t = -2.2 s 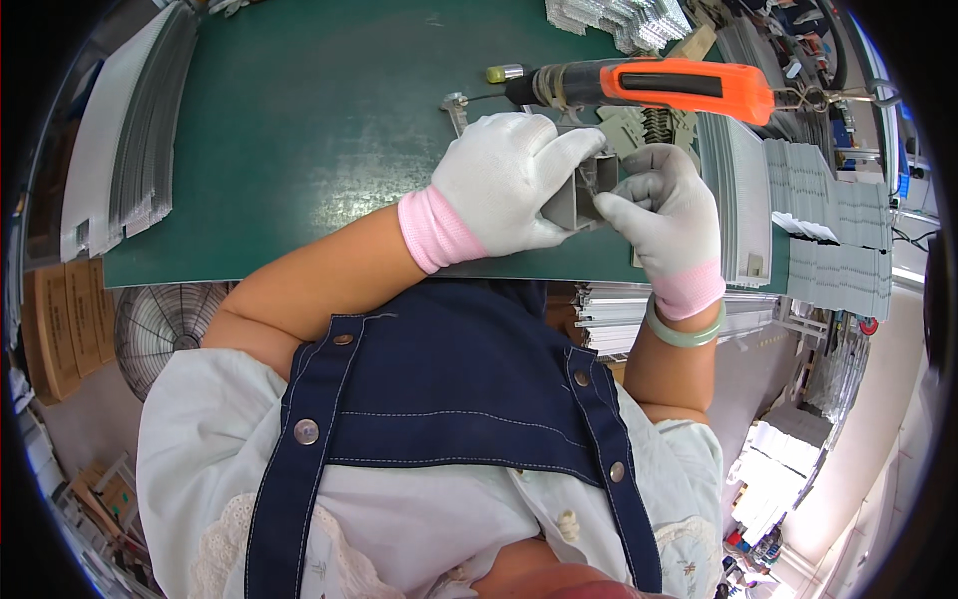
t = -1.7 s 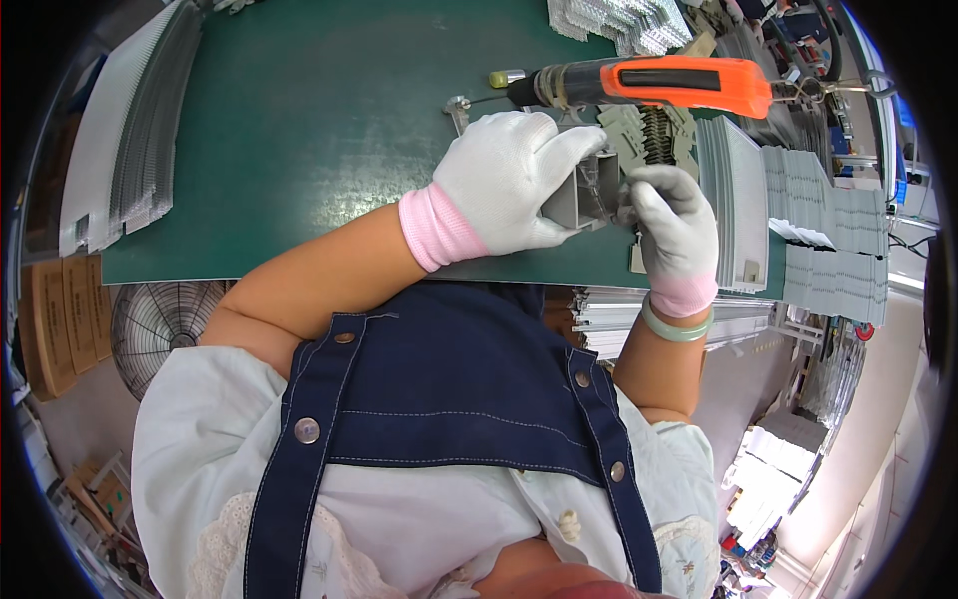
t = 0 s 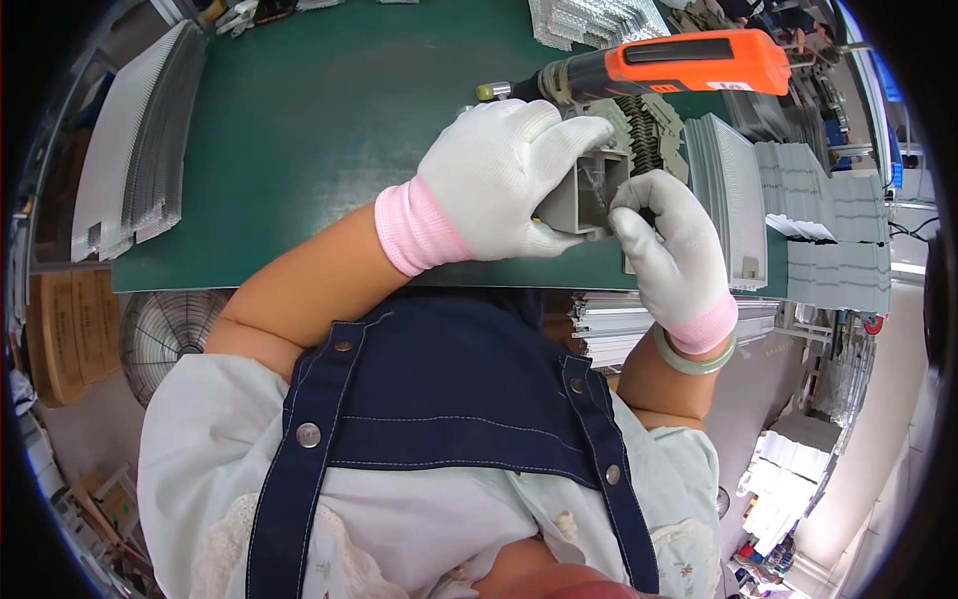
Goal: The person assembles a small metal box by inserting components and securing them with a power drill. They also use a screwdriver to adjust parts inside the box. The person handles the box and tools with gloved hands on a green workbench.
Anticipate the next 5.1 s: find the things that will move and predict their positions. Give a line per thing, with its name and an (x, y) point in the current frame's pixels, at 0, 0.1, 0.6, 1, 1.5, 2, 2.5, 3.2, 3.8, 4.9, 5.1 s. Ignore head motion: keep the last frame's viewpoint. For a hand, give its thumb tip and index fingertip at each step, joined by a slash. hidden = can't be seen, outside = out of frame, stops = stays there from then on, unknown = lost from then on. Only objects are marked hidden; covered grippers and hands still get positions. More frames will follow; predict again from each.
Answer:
orange electric screwdriver: (671, 66) (673, 69) (708, 77) (790, 181) (722, 292) (718, 307) (678, 297) (700, 296) (686, 287) (673, 274) (673, 276)
small grey screw feeder box: (590, 192) (591, 196) (604, 232) (660, 325) (645, 364) (633, 384) (615, 376) (631, 377) (621, 380) stops
left hand: (569, 224)/(602, 127) (568, 225)/(602, 128) (579, 272)/(627, 155) (606, 364)/(713, 250) (615, 405)/(673, 341) (607, 406)/(658, 348) (596, 385)/(633, 341) (584, 398)/(634, 365) (587, 380)/(607, 371) (581, 372)/(603, 368) (581, 373)/(602, 369)
right hand: (612, 219)/(619, 208) (611, 223)/(622, 206) (618, 99)/(626, 86) (714, 177)/(723, 172) (681, 292)/(695, 282) (671, 307)/(679, 298) (640, 305)/(647, 299) (650, 301)/(660, 292) (633, 303)/(645, 291) (621, 294)/(638, 275) (621, 296)/(637, 278)

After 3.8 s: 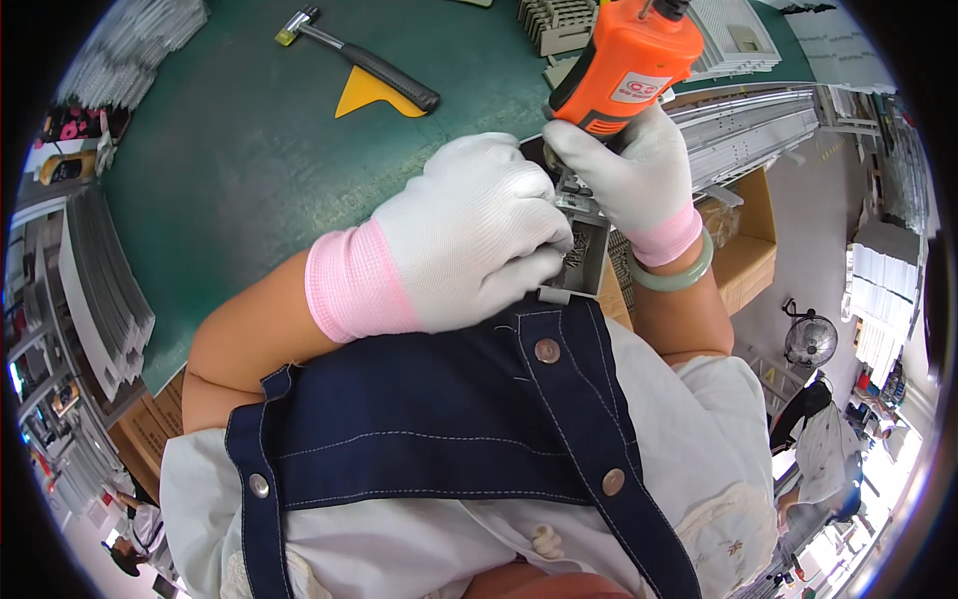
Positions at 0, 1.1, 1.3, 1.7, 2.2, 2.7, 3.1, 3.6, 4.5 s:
orange electric screwdriver: (623, 72) (590, 64) (592, 67) (608, 63) outside outside hidden outside outside
small grey screw feeder box: (581, 255) (580, 253) (579, 255) (569, 256) (607, 200) (561, 211) (256, 94) (291, 91) (344, 77)
left hand: (528, 273)/(548, 250) (506, 268)/(537, 249) (508, 269)/(538, 250) (499, 268)/(547, 232) (597, 258)/(604, 103) (541, 285)/(539, 92) (300, 128)/(192, 29) (313, 122)/(264, 46) (357, 114)/(317, 41)
right hand: (543, 133)/(567, 108) (515, 131)/(545, 94) (517, 134)/(546, 97) (527, 126)/(551, 98) (561, 10)/(537, 9) outside (336, 50)/(306, 20) (296, 100)/(277, 90) (376, 81)/(358, 64)

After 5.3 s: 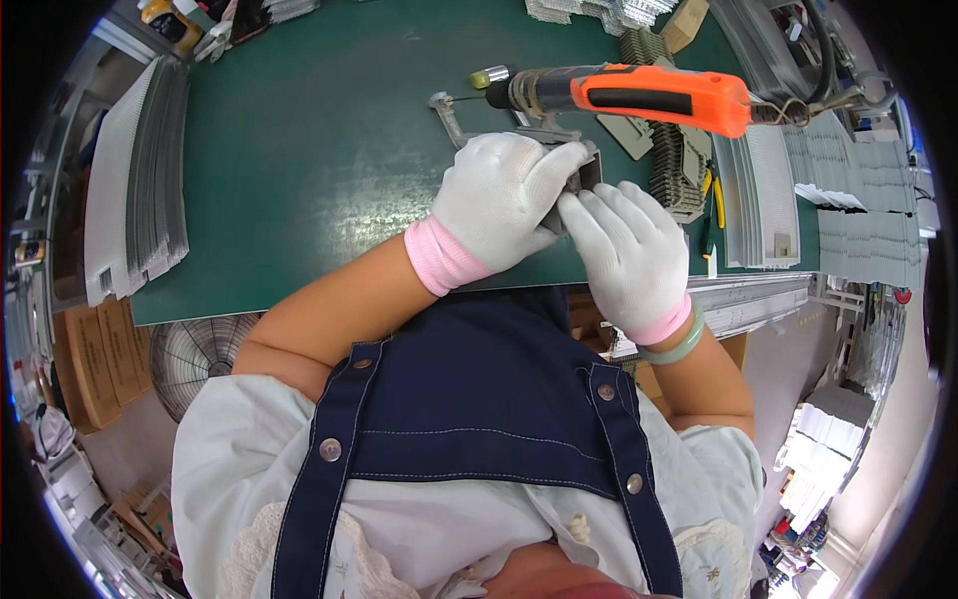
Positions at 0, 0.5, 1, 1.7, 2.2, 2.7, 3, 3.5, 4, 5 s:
orange electric screwdriver: (632, 94) (619, 23) (659, 91) (665, 103) (665, 88) (662, 85) (662, 84) (662, 82) stops
small grey screw feeder box: (576, 180) (573, 156) (585, 212) (593, 217) (606, 199) stops
left hand: (559, 211)/(587, 152) (548, 187)/(571, 95) (579, 219)/(610, 154) (583, 228)/(619, 163) (591, 221)/(614, 153) (592, 222)/(610, 151) (591, 219)/(608, 150) (591, 218)/(608, 147) stops
right hand: (584, 238)/(571, 191) (627, 196)/(622, 166) (587, 200)/(591, 197) (594, 212)/(601, 209) (626, 210)/(620, 205) (626, 216)/(620, 200) (620, 224)/(618, 205) (635, 226)/(630, 200) (630, 224)/(624, 194) (635, 219)/(637, 205)

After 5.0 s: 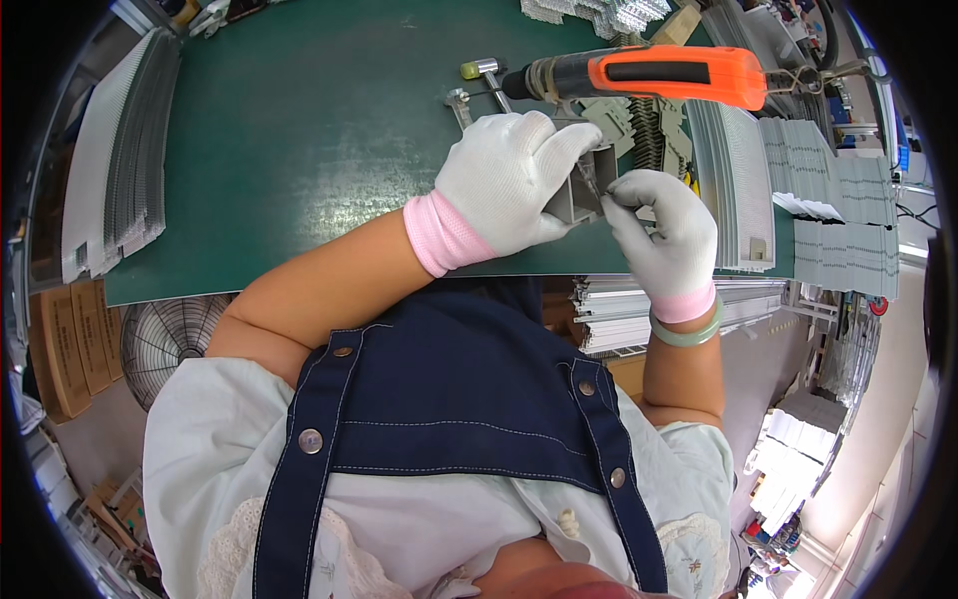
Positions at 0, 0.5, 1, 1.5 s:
orange electric screwdriver: (650, 73) (650, 75) (586, 40) (628, 51)
small grey screw feeder box: (585, 184) (583, 186) (570, 162) (585, 190)
left hand: (569, 207)/(596, 133) (562, 202)/(590, 132) (548, 190)/(587, 100) (556, 214)/(607, 136)
right hand: (616, 209)/(619, 194) (616, 232)/(604, 206) (749, 222)/(765, 208) (639, 251)/(640, 227)

